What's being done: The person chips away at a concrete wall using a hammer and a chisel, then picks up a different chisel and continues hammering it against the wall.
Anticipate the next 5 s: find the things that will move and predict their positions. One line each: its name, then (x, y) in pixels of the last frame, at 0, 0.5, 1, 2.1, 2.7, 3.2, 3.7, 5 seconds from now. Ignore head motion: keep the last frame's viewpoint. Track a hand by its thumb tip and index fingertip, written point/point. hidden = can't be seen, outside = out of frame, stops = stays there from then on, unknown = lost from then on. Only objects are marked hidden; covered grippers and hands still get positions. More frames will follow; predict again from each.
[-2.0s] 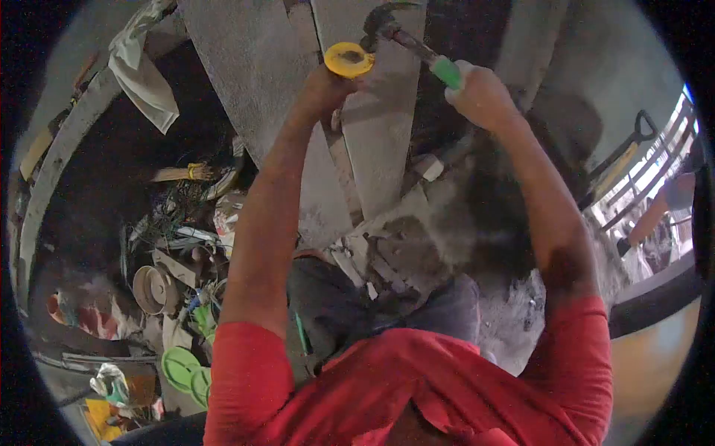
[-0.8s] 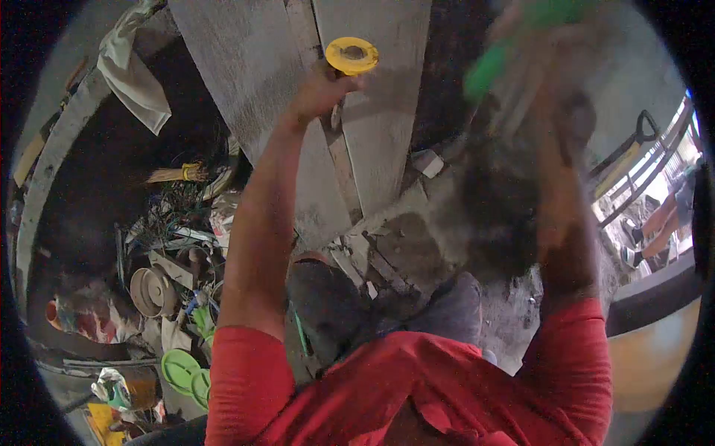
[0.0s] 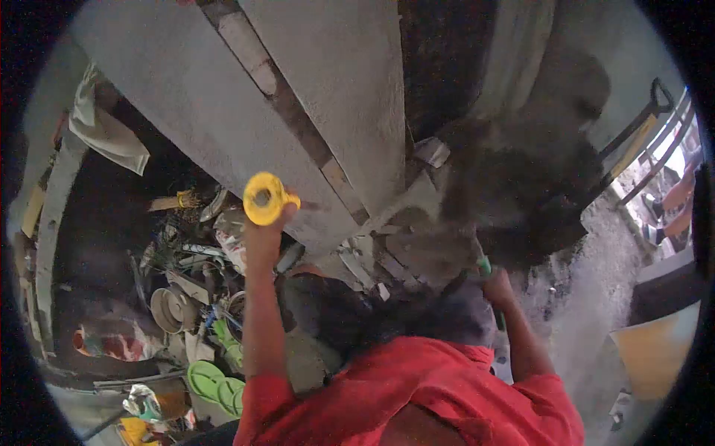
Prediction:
chisel with yellow hand guard: (267, 198) (328, 225) (270, 126) (327, 123) (332, 128) (323, 130) (329, 123) (325, 112)
claw hammer with green handle: (484, 265) (473, 280) (480, 281) (663, 96) (572, 124) (470, 146) (458, 161) (445, 128)
left hand: (293, 204)/(283, 188) (345, 234)/(339, 227) (297, 136)/(287, 120) (337, 145)/(329, 122) (341, 144)/(335, 124) (337, 147)/(328, 127) (340, 143)/(332, 118) (334, 138)/(324, 118)
right hand: (478, 275)/(486, 261) (473, 288)/(476, 267) (471, 289)/(474, 285) (629, 78)/(611, 61) (570, 123)/(558, 104) (461, 167)/(463, 162) (443, 158)/(449, 130) (439, 141)/(458, 124)

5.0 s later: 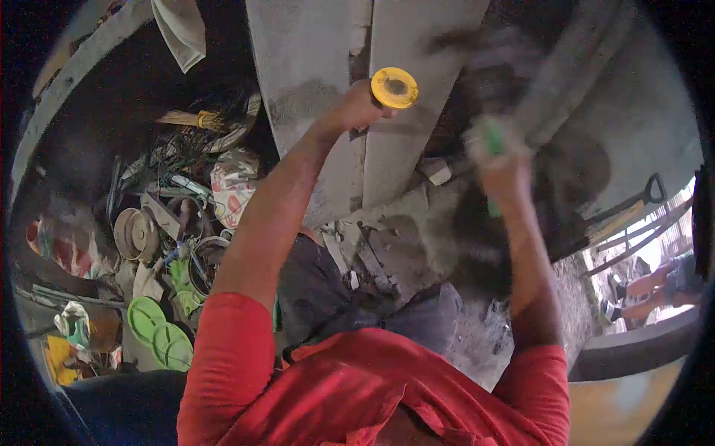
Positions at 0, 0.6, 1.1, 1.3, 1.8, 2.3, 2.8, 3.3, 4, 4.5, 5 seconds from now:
chisel with yellow hand guard: (392, 89) (381, 245) (353, 198) (362, 157) (370, 106) (419, 196) (408, 191) (403, 190) (399, 179) (398, 177) (394, 173)
claw hammer with green handle: (493, 134) (450, 296) (450, 299) (457, 297) (455, 297) (473, 279) (514, 241) (452, 239) (465, 225) (456, 229) (449, 223)
left hand: (391, 113)/(388, 94) (377, 245)/(383, 235) (370, 214)/(368, 206) (379, 175)/(376, 163) (389, 127)/(386, 109) (411, 198)/(422, 179) (405, 195)/(412, 175) (404, 195)/(407, 176) (402, 184)/(401, 163) (401, 193)/(396, 169) (401, 174)/(398, 152)
right hand: (487, 140)/(502, 136) (446, 294)/(451, 284) (445, 296)/(444, 299) (453, 292)/(451, 297) (449, 296)/(451, 290) (463, 286)/(463, 288) (500, 245)/(498, 240) (439, 236)/(442, 235) (449, 228)/(457, 227) (441, 240)/(445, 239) (437, 228)/(442, 225)

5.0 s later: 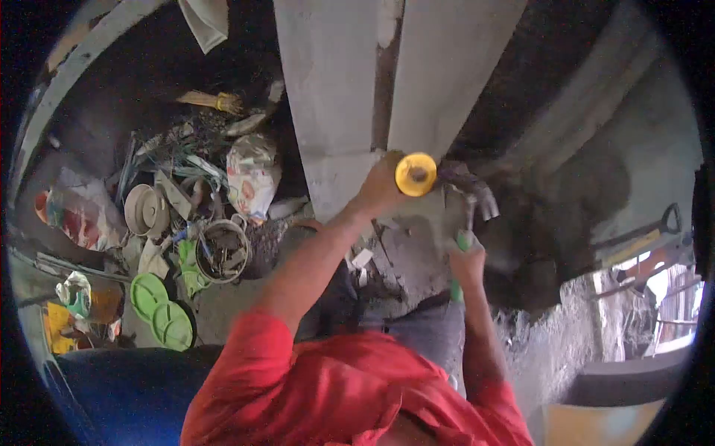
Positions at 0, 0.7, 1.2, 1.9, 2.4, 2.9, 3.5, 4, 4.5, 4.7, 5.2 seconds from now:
chisel with yellow hand guard: (414, 174) (417, 175) (420, 181) (417, 158) (397, 134) (404, 147) (351, 211) (360, 182) (399, 134) (426, 178) (424, 183)
claw hammer with green handle: (466, 232) (512, 227) (478, 225) (531, 216) (477, 225) (580, 212) (449, 300) (445, 297) (446, 296) (465, 282) (459, 241)
left hand: (421, 176)/(420, 151) (424, 181)/(419, 159) (425, 177)/(422, 158) (421, 165)/(419, 146) (403, 152)/(401, 134) (406, 156)/(404, 137) (361, 224)/(357, 208) (374, 198)/(372, 185) (408, 152)/(408, 138) (421, 182)/(424, 166) (423, 190)/(424, 174)
right hand: (452, 235)/(458, 233) (490, 227)/(499, 231) (464, 221)/(470, 220) (507, 213)/(515, 211) (464, 231)/(470, 229) (543, 209)/(545, 207) (451, 299)/(457, 296) (446, 304)/(452, 302) (445, 303)/(451, 298) (461, 285)/(460, 293) (448, 245)/(451, 249)

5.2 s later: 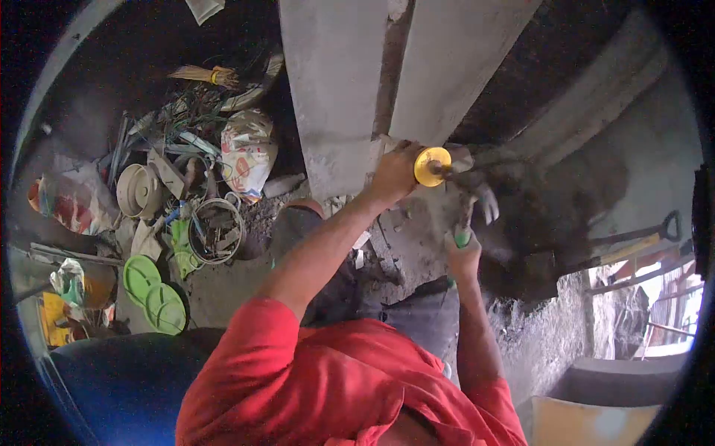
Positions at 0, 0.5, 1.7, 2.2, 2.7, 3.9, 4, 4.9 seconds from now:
chisel with yellow hand guard: (430, 165) (431, 160) (424, 157) (425, 158) (422, 152) (391, 233) (392, 238) (394, 246)
claw hammer with green handle: (464, 229) (475, 230) (455, 223) (463, 220) (566, 254) (436, 286) (435, 288) (538, 302)
left hand: (429, 173)/(430, 155) (425, 161)/(426, 141) (427, 166)/(423, 146) (425, 160)/(423, 143) (422, 152)/(418, 137) (388, 235)/(383, 231) (387, 241)/(381, 236) (387, 250)/(385, 244)
right hand: (452, 231)/(455, 236) (503, 236)/(504, 230) (458, 229)/(463, 230) (478, 227)/(483, 223) (530, 217)/(533, 215) (436, 295)/(443, 283) (438, 293)/(445, 282) (534, 291)/(530, 290)

